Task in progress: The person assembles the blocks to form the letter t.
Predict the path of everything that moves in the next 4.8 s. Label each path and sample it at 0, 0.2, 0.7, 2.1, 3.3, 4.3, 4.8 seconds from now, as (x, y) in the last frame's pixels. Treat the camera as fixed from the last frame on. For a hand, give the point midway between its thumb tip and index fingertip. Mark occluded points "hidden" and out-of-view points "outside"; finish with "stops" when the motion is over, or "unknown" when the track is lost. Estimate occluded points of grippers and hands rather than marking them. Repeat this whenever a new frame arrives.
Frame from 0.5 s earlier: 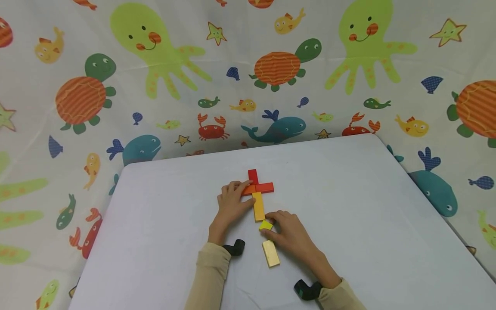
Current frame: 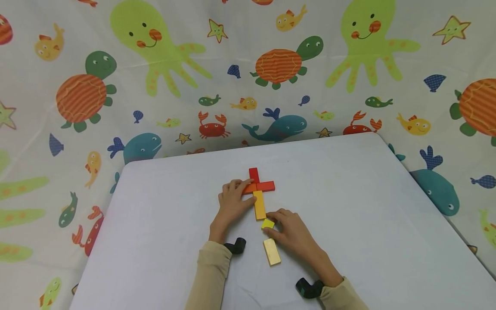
right hand: (261, 225) (261, 225) (261, 225) (263, 194) stops

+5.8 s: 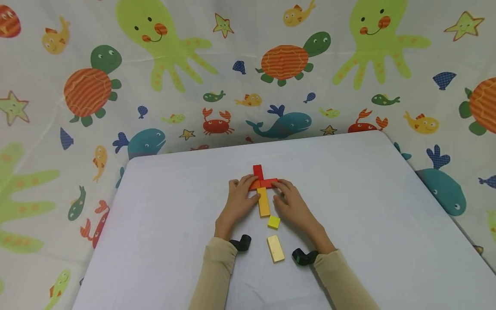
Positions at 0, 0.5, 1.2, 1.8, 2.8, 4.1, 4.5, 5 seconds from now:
pale yellow rectangular block: (276, 248) (276, 248) (276, 248) (276, 248) (276, 248) (275, 247) (274, 247) (279, 237)
right hand: (268, 192) (267, 195) (268, 201) (268, 220) (274, 222) (266, 244) (266, 244) (273, 235)

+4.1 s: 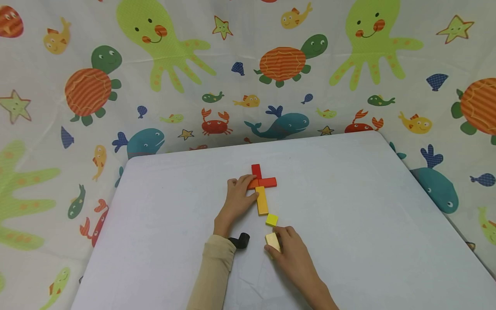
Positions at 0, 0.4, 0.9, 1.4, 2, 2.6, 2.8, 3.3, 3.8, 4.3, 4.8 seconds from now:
pale yellow rectangular block: (274, 245) (272, 244) (277, 235) (287, 216) (289, 214) (291, 215) stops
right hand: (264, 241) (264, 241) (271, 233) (278, 216) (282, 215) (283, 218) (282, 220) (281, 222) (281, 222) (283, 215) (289, 210)

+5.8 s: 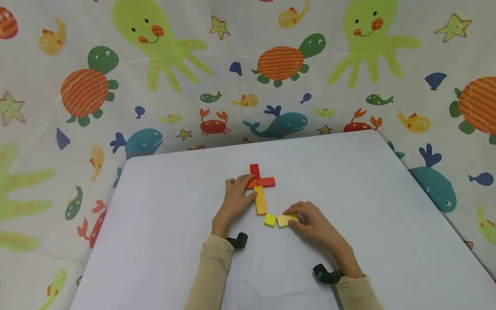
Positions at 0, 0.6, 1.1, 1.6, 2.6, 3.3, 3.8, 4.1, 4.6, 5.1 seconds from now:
right hand: (283, 220) (284, 220) (271, 221) (269, 223) (268, 224) (268, 224) (268, 224) (269, 224) (278, 225) (278, 226)

